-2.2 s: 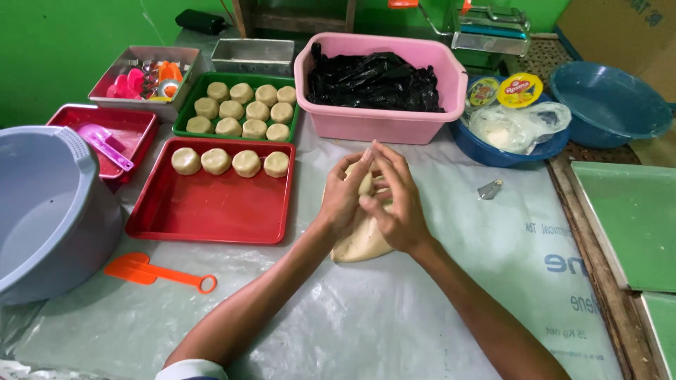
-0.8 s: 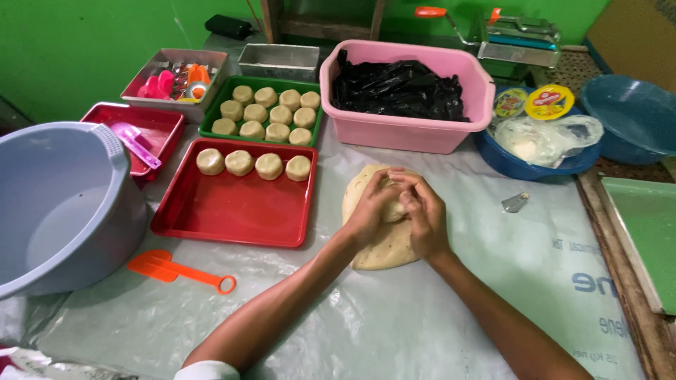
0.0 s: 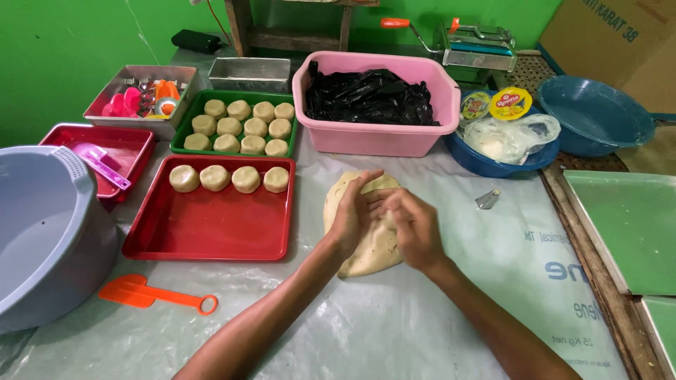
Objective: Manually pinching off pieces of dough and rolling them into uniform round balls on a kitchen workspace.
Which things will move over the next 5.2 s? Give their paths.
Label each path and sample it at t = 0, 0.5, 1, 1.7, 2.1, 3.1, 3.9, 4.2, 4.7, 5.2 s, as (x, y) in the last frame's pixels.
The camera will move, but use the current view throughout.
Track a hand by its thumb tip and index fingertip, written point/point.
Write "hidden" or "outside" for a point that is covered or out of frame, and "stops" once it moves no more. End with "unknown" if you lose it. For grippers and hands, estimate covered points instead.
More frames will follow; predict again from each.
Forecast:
small piece of pale dough: (391, 218) (367, 205) (364, 205) (368, 203) (368, 202) (371, 202) (370, 205) (366, 201) stops
left hand: (363, 172)/(382, 171) (385, 189)/(379, 174) (388, 200)/(380, 179) (392, 200)/(384, 181) (391, 198)/(385, 181) (393, 203)/(390, 181) (376, 180)/(383, 187) (385, 200)/(386, 180) (394, 201)/(386, 172) (377, 202)/(384, 171)
right hand: (388, 203)/(378, 216) (382, 213)/(379, 162) (405, 257)/(410, 230) (420, 231)/(422, 236) (432, 223)/(426, 229) (394, 197)/(387, 182) (404, 190)/(396, 173) stops

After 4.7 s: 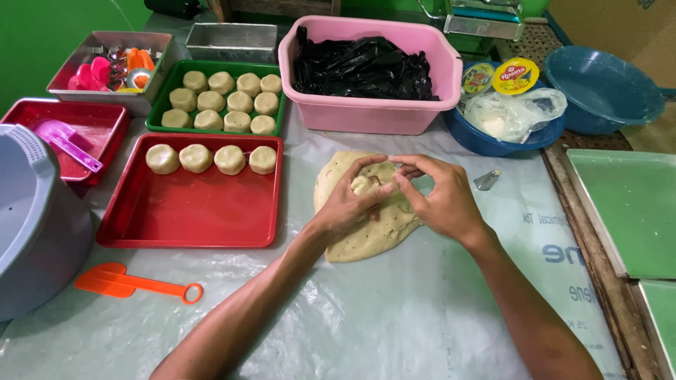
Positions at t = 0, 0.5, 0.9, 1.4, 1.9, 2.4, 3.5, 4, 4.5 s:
small piece of pale dough: (364, 187) (359, 185) (364, 192) (370, 194) (371, 200) hidden (370, 211) (368, 200) (375, 218)
left hand: (392, 191)/(383, 157) (374, 191)/(382, 156) (371, 197)/(385, 158) (376, 194)/(387, 162) (374, 169)/(388, 164) (352, 153)/(386, 153) (365, 168)/(400, 165) (406, 185)/(403, 192) (391, 189)/(405, 194)
right hand: (398, 178)/(391, 163) (402, 178)/(395, 160) (393, 189)/(388, 170) (395, 183)/(386, 167) (397, 186)/(383, 171) (369, 221)/(372, 176) (346, 240)/(363, 195) (348, 234)/(366, 175) (432, 179)/(431, 139)

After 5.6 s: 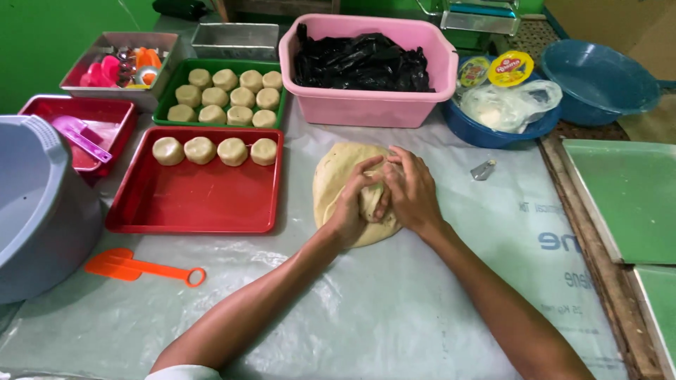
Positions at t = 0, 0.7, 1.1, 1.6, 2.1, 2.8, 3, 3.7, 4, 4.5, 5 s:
small piece of pale dough: (372, 196) (373, 194) (376, 195) (376, 188) (379, 177) (380, 177) (378, 182) (379, 185) (374, 184) (374, 186) (378, 188)
left hand: (372, 178)/(381, 156) (371, 165)/(386, 158) (369, 157)/(387, 163) (379, 171)/(370, 147) (390, 172)/(390, 153) (394, 181)/(397, 180) (398, 193)/(398, 190) (400, 188)/(401, 189) (399, 185)/(401, 179) (394, 184)/(394, 170) (390, 172)/(395, 178)
right hand: (386, 168)/(389, 150) (391, 161)/(393, 165) (396, 179)/(397, 161) (362, 216)/(373, 152) (373, 189)/(378, 169) (370, 199)/(384, 153) (368, 211)/(371, 166) (389, 196)/(385, 162) (390, 196)/(384, 163) (391, 192)/(385, 161) (395, 183)/(385, 160)

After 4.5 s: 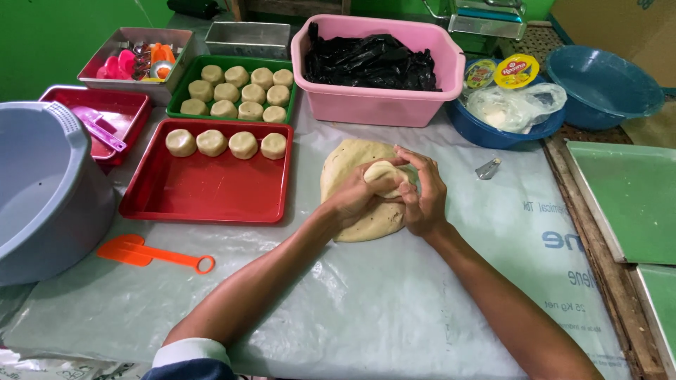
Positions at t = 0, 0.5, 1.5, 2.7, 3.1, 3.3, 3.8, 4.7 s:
left hand: (404, 177)/(404, 164) (401, 165)/(405, 171) (393, 194)/(394, 183) (397, 162)/(404, 174) (402, 172)/(400, 179) (406, 176)/(406, 170) (418, 191)/(413, 180) (392, 155)/(395, 177)
right hand: (402, 184)/(397, 153) (406, 175)/(397, 152) (406, 175)/(395, 153) (406, 174)/(398, 148) (402, 176)/(395, 150) (405, 173)/(399, 151) (436, 170)/(422, 149) (405, 170)/(401, 142)

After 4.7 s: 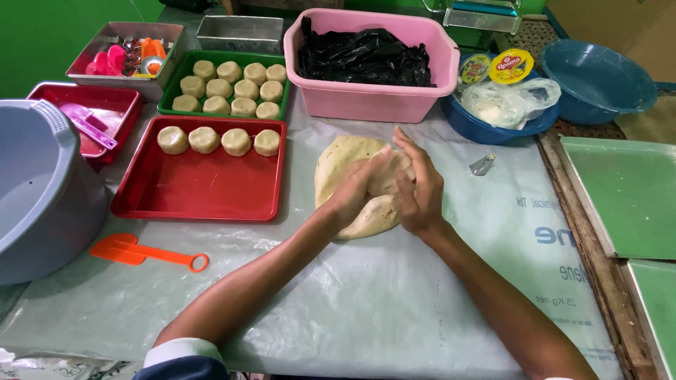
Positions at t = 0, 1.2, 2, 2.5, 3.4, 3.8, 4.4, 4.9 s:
small piece of pale dough: (389, 172) (371, 176) (403, 185) (415, 192) (381, 187) (434, 197) (439, 197) (419, 197)
left hand: (385, 153)/(389, 175) (378, 145)/(390, 155) (365, 133)/(404, 140) (404, 185)/(409, 132) (368, 135)/(364, 74) (444, 253)/(430, 150) (463, 266)/(423, 155) (432, 225)/(401, 144)
right hand: (398, 168)/(394, 140) (391, 179)/(391, 154) (406, 159)/(393, 195) (431, 180)/(442, 110) (395, 192)/(373, 148) (486, 153)/(448, 94) (500, 141)/(459, 86) (497, 164)/(449, 96)

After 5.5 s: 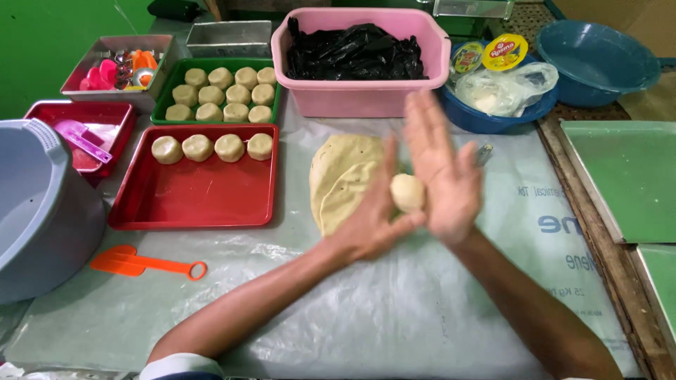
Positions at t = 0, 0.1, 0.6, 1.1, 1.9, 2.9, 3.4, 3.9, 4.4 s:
small piece of pale dough: (408, 192) (430, 197) (394, 193) (357, 187) (354, 178) (366, 165) (377, 176) (382, 181) (378, 176)
left hand: (431, 220)/(396, 135) (444, 267)/(415, 154) (391, 174)/(361, 129) (337, 139)/(322, 87) (324, 118)/(334, 94) (367, 155)/(363, 137) (384, 187)/(368, 143) (381, 176)/(370, 144) (376, 170)/(369, 145)
right hand: (483, 140)/(429, 81) (504, 119)/(448, 69) (441, 181)/(398, 106) (368, 200)/(360, 137) (348, 209)/(349, 142) (359, 182)/(365, 150) (364, 186)/(368, 165) (365, 183)/(361, 170) (358, 189)/(365, 163)

